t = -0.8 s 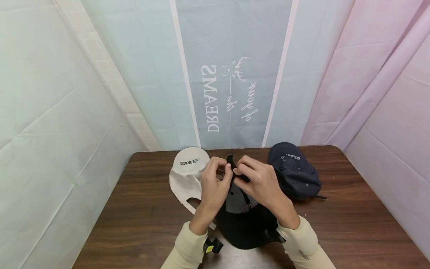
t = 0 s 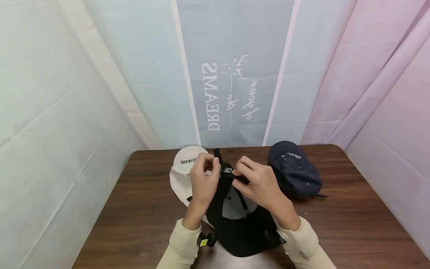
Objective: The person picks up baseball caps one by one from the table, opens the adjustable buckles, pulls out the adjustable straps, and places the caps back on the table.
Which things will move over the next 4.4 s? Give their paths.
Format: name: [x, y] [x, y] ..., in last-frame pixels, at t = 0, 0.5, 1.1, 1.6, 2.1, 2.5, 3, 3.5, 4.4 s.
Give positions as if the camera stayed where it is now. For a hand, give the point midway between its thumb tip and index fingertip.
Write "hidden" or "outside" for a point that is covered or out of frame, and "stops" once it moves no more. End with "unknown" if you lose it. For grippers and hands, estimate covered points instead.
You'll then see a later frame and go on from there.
black baseball cap: [239, 211] [238, 213] [241, 214] [242, 209] [242, 208] [244, 206] [245, 204] [245, 204] [247, 201]
left hand: [221, 161] [223, 160] [233, 171] [235, 171] [233, 172] [231, 172] [231, 172] [230, 172] [226, 170]
right hand: [240, 177] [235, 174] [242, 174] [246, 170] [250, 167] [253, 164] [255, 163] [255, 162] [259, 160]

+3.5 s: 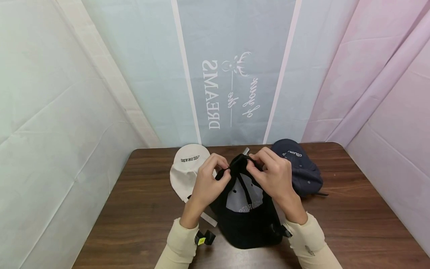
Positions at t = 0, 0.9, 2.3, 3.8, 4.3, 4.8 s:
black baseball cap: [246, 203] [248, 200] [242, 195] [241, 156] [240, 162] [238, 166]
left hand: [231, 171] [227, 169] [224, 161] [227, 163] [232, 170] [233, 175]
right hand: [256, 161] [260, 159] [253, 165] [271, 159] [267, 162] [264, 162]

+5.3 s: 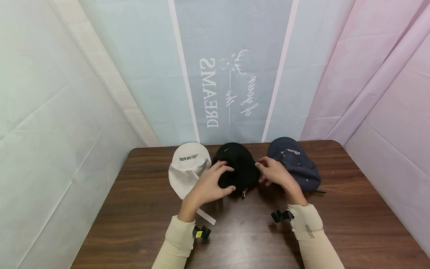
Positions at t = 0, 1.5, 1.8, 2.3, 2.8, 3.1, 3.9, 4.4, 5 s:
left hand: [237, 179] [236, 175] [238, 176] [245, 174] [254, 175] [266, 177] [295, 183] [294, 187] [286, 178]
right hand: [260, 164] [252, 168] [259, 164] [272, 160] [281, 167] [289, 168] [305, 174] [308, 172] [303, 158]

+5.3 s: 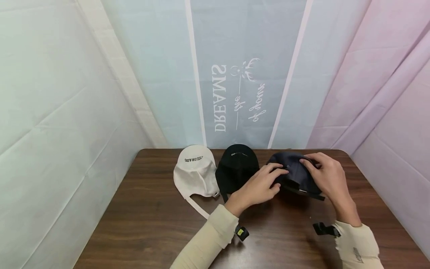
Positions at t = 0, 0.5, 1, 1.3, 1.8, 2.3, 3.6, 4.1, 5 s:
navy blue baseball cap: [294, 173] [292, 174] [297, 177] [297, 181] [285, 200] [258, 185] [241, 183] [243, 185] [246, 185]
left hand: [289, 179] [283, 174] [286, 170] [286, 167] [281, 168] [249, 157] [230, 153] [242, 160] [252, 166]
right hand: [308, 160] [304, 159] [305, 159] [308, 158] [305, 165] [285, 184] [269, 171] [268, 167] [254, 173]

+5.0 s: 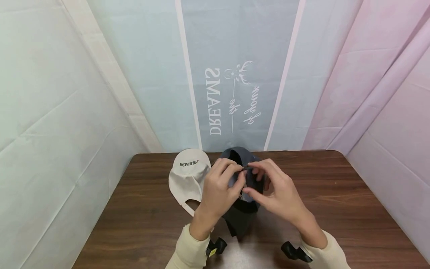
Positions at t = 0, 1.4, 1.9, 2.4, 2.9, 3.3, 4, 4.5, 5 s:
navy blue baseball cap: [241, 191] [242, 192] [240, 192] [241, 193] [242, 201] stops
left hand: [247, 171] [246, 173] [235, 169] [236, 171] [247, 177] [245, 175] [244, 174] [240, 176] [235, 176]
right hand: [249, 179] [256, 179] [257, 182] [259, 179] [259, 174] [257, 173] [254, 177] [259, 176] [260, 176]

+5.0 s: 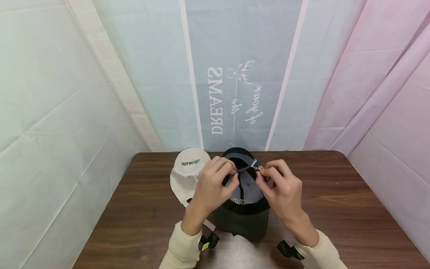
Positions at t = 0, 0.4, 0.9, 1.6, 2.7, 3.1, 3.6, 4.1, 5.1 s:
navy blue baseball cap: [244, 198] [244, 198] [245, 199] [245, 200] [244, 197] [244, 198] [239, 195] [241, 195] [258, 178]
left hand: [238, 175] [241, 172] [248, 172] [245, 174] [234, 164] [229, 161] [225, 159] [226, 160] [241, 168]
right hand: [263, 174] [262, 174] [257, 174] [259, 175] [263, 170] [263, 172] [261, 175] [266, 186] [292, 179]

